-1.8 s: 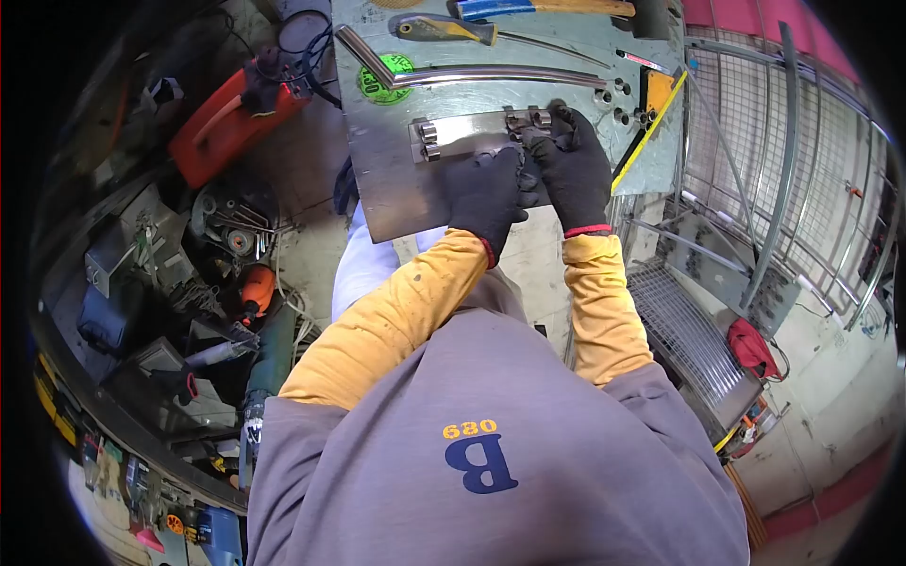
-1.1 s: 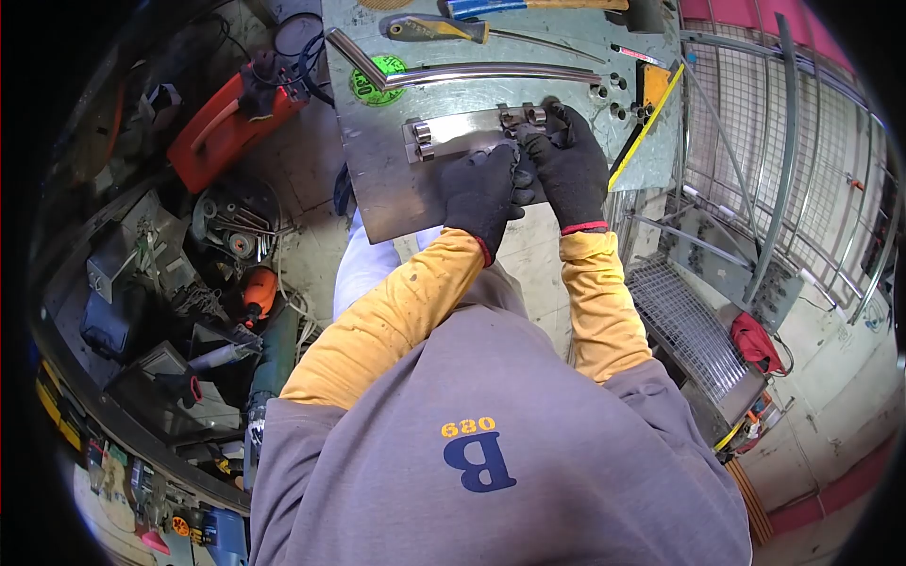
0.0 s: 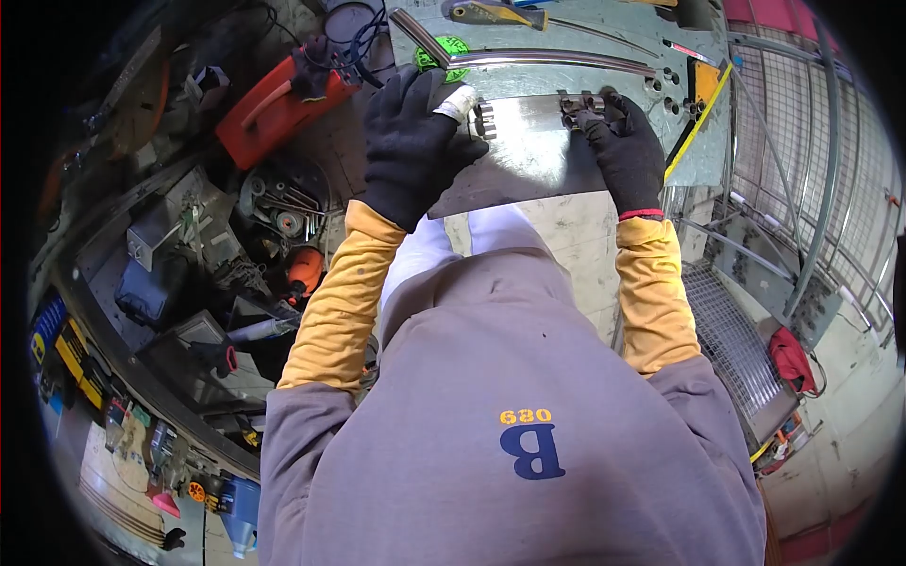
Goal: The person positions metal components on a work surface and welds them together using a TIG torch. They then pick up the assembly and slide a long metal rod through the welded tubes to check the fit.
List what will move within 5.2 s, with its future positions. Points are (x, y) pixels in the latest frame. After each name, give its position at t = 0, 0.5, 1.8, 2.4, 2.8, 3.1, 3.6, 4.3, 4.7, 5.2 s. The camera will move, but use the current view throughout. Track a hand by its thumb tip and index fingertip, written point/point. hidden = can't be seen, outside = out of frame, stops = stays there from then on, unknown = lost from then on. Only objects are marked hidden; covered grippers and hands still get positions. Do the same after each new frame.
steel plate with short tubes: (524, 113) (525, 114) (525, 114) (526, 114) (525, 113) (526, 113) (527, 112) (522, 115) (536, 116) (541, 126)
left hand: (479, 143)/(468, 90) (478, 140)/(468, 94) (481, 138)/(471, 91) (480, 137)/(470, 92) (482, 141)/(469, 94) (485, 136)/(472, 91) (486, 138)/(473, 93) (407, 142)/(392, 115) (330, 162)/(320, 151) (449, 123)/(450, 112)

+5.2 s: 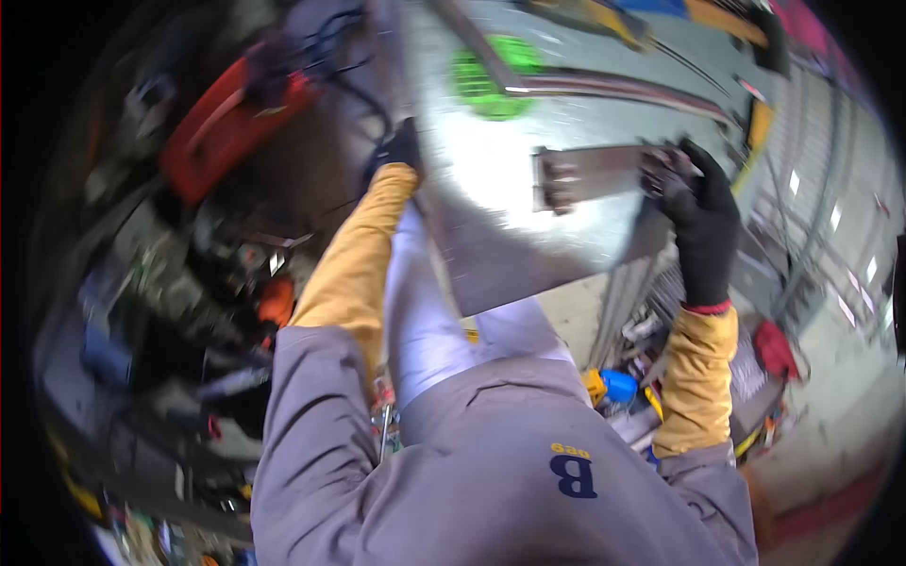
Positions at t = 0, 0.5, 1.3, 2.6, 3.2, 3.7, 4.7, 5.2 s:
steel plate with short tubes: (600, 174) (595, 170) (601, 169) (620, 165) (617, 160) stops
TIG welding torch: hidden hidden hidden (587, 257) (577, 222) (587, 220) (577, 215) (577, 224)
left hand: (444, 138)/(444, 123) (421, 163)/(416, 153) (376, 158)/(374, 156) (552, 327)/(541, 295) (558, 275)/(538, 271) (565, 273)/(540, 281) (562, 272)/(540, 255) (559, 306)/(527, 240)

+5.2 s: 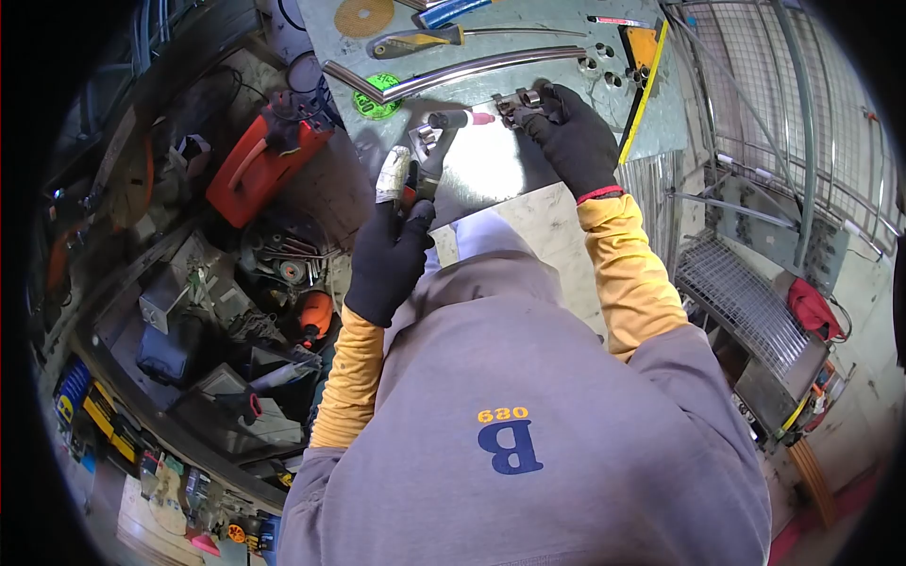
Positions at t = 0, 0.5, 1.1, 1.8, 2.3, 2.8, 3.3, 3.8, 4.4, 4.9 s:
TIG welding torch: (432, 158) (437, 155) (438, 144) (452, 155) (435, 146) (369, 153) (298, 188) hidden hidden hidden
left hand: (428, 207)/(411, 178) (426, 192)/(427, 187) (421, 183)/(420, 172) (445, 191)/(428, 176) (422, 183)/(415, 166) (370, 207)/(342, 160) (311, 221)/(289, 198) (387, 159)/(384, 150) (401, 177)/(400, 168) (364, 197)/(345, 166)
right hand: (518, 116)/(544, 91) (520, 116)/(547, 89) (522, 116)/(548, 87) (524, 114)/(551, 88) (520, 114)/(548, 88) (527, 114)/(552, 86) (557, 126)/(570, 105) (559, 119)/(570, 104) (561, 118)/(570, 101) (567, 126)/(577, 106)

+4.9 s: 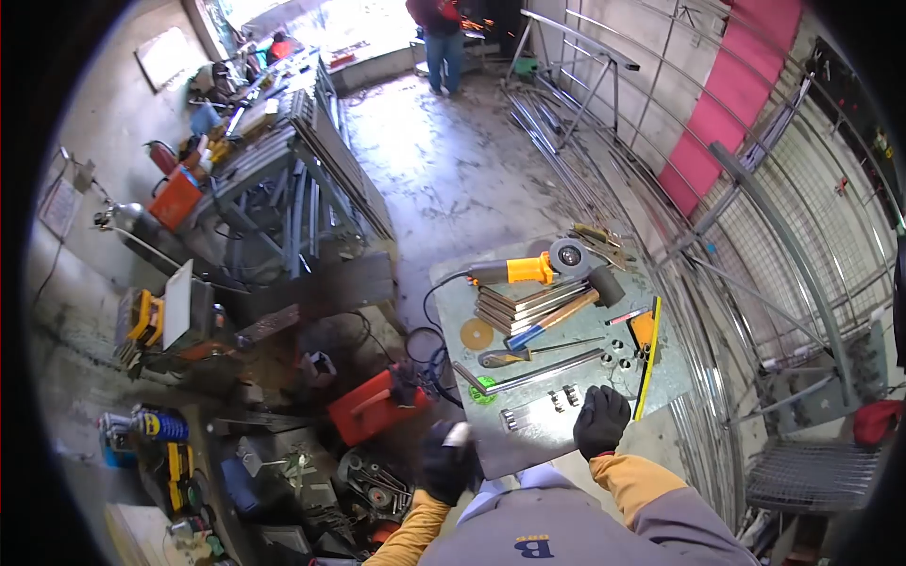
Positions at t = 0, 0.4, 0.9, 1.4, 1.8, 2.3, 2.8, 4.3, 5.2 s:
steel plate with short tubes: (532, 412) (538, 412) (542, 411) (551, 409) (567, 402) (536, 388) (531, 394) (530, 387) (525, 411)
left hand: (472, 444)/(465, 426) (523, 434)/(519, 432) (535, 434)/(534, 428) (540, 434)/(542, 419) (548, 415)/(549, 399) (550, 411)/(561, 408) (545, 416)/(556, 410) (543, 414)/(548, 415) (538, 432)/(540, 415)
right hand: (590, 405)/(595, 391) (582, 415)/(591, 404) (583, 410)/(594, 405) (589, 409)/(601, 396) (593, 383)/(598, 358) (568, 380)/(538, 371) (554, 396)/(530, 381) (557, 380)/(526, 383) (543, 437)/(534, 409)

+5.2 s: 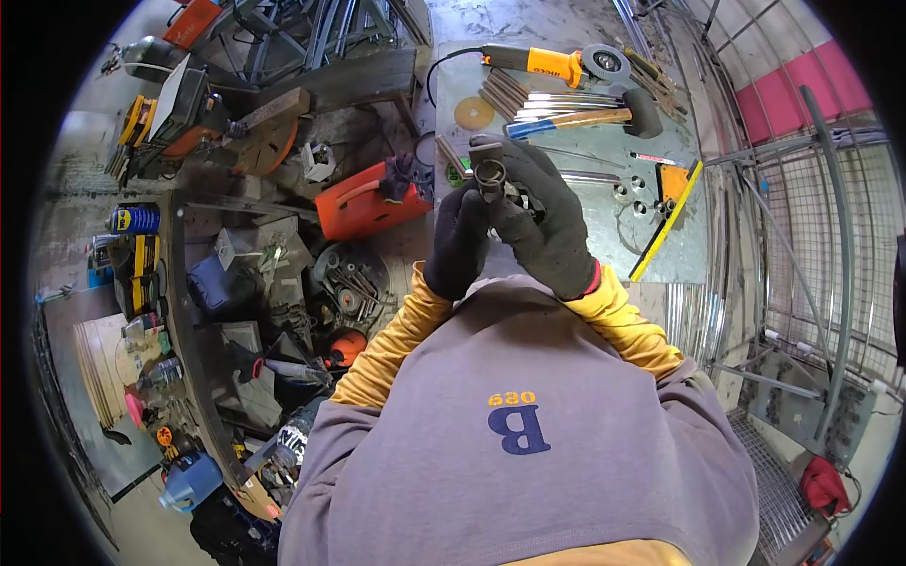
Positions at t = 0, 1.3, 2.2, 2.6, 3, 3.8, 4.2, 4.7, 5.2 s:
left hand: (490, 198)/(508, 192) (452, 177)/(517, 194) (470, 174)/(520, 198) (473, 173)/(516, 198) (474, 174)/(516, 198) (484, 182)/(510, 203) (485, 180)/(503, 217) (486, 179)/(504, 215) (469, 175)/(510, 196)
right hand: (494, 205)/(492, 160) (544, 153)/(500, 152) (542, 147)/(499, 152) (541, 153)/(504, 153) (534, 155)/(501, 151) (507, 170)/(489, 179) (508, 169)/(491, 181) (510, 172)/(495, 180) (509, 162)/(497, 155)

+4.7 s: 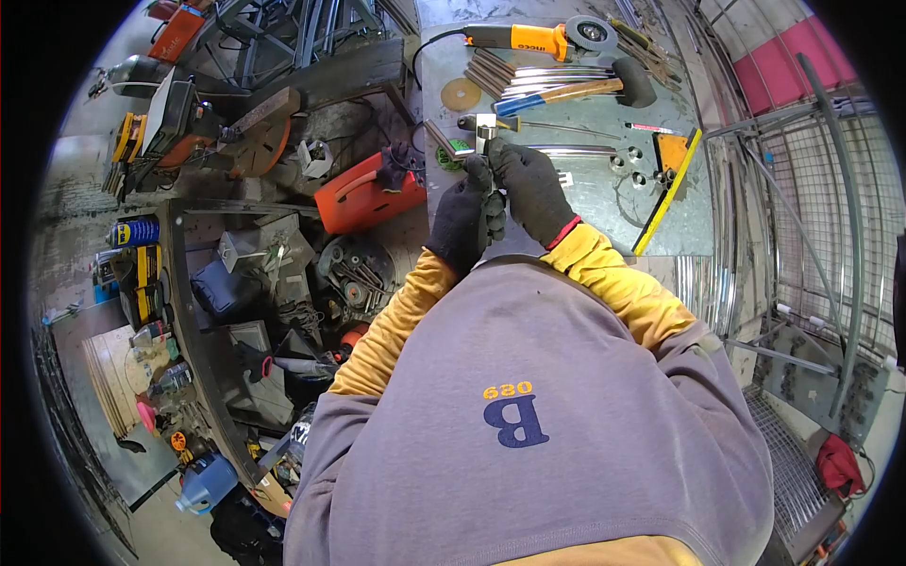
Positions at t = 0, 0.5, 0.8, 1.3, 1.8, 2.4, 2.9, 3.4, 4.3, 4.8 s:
steel plate with short tubes: (487, 158) (481, 172) (483, 171) (482, 171) (478, 153) (472, 156) (471, 155) (467, 154) (483, 174) (483, 171)
left hand: (471, 157)/(494, 193) (454, 153)/(499, 173) (451, 156)/(502, 171) (452, 157)/(500, 171) (465, 164)/(502, 172) (466, 173)/(491, 182) (459, 174)/(490, 178) (485, 186)/(490, 168) (444, 149)/(505, 164) (443, 151)/(505, 165)
right hand: (496, 148)/(483, 158) (496, 139)/(485, 134) (521, 128)/(486, 132) (527, 129)/(491, 128) (473, 167)/(474, 160) (473, 177)/(465, 154) (471, 175)/(463, 152) (473, 171)/(464, 149) (540, 117)/(477, 139) (540, 118)/(475, 140)

